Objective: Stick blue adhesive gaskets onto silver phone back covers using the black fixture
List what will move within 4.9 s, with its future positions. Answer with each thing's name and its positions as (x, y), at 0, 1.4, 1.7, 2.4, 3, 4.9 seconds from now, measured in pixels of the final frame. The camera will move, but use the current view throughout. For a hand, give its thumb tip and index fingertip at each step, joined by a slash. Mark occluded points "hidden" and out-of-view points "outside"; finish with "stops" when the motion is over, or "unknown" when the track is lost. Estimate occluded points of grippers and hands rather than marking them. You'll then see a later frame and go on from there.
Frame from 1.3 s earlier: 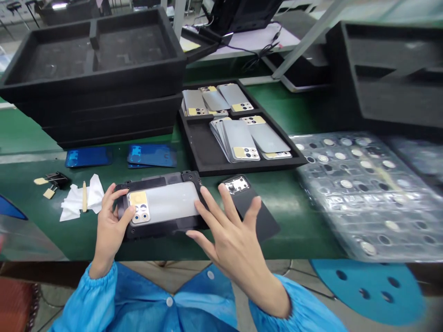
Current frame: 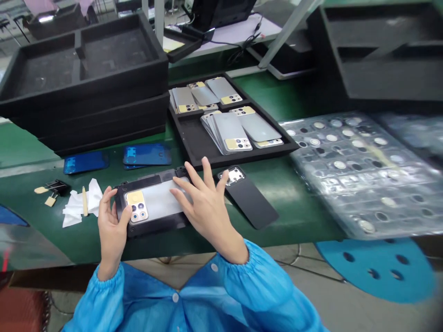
silver phone back cover with blue-lined inside: (159, 200) (168, 289) outside (136, 282) (157, 298) (103, 283)
left hand: (130, 203)/(116, 192) (142, 291)/(164, 286) (122, 317)/(171, 328) (109, 259)/(114, 288) (139, 269)/(125, 304) (109, 292)/(87, 238)
right hand: (174, 188)/(172, 182) (148, 290)/(156, 297) (168, 308)/(161, 289) (152, 304)/(164, 323) (173, 276)/(190, 303) (133, 325)/(130, 251)

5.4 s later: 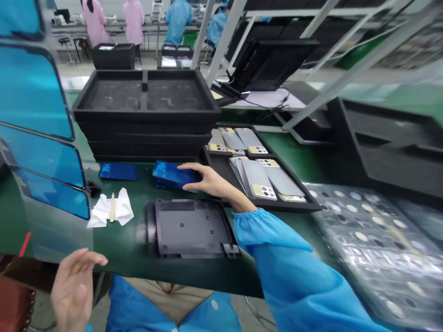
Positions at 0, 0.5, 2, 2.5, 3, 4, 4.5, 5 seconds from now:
silver phone back cover with blue-lined inside: (176, 173) (177, 177) (188, 172) stops
silver phone back cover with black inside: (284, 240) (284, 240) (284, 240) (284, 240) (284, 240) (284, 240) (274, 237) (283, 249)
clear sheet of blue adhesive gaskets: (36, 129) (36, 129) hidden hidden (91, 224) stops
blue adhesive gasket film: hidden hidden hidden hidden (207, 221) (195, 219) (193, 219) (204, 218)
left hand: (83, 278)/(83, 248) (34, 234)/(31, 228) unknown

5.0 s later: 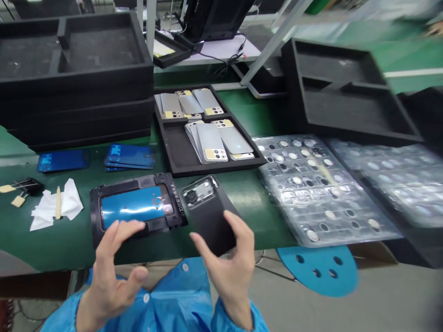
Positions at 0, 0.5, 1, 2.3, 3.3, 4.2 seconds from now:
silver phone back cover with black inside: (212, 216) (156, 276) (140, 280) (145, 207) (140, 212) (140, 212)
left hand: (142, 260)/(118, 220) (132, 240)/(118, 214) (118, 243)/(117, 212) (90, 214)/(89, 204) (107, 214)/(97, 201) (110, 215)/(103, 202)
right hand: (196, 230)/(221, 212) (181, 280)/(161, 287) unknown

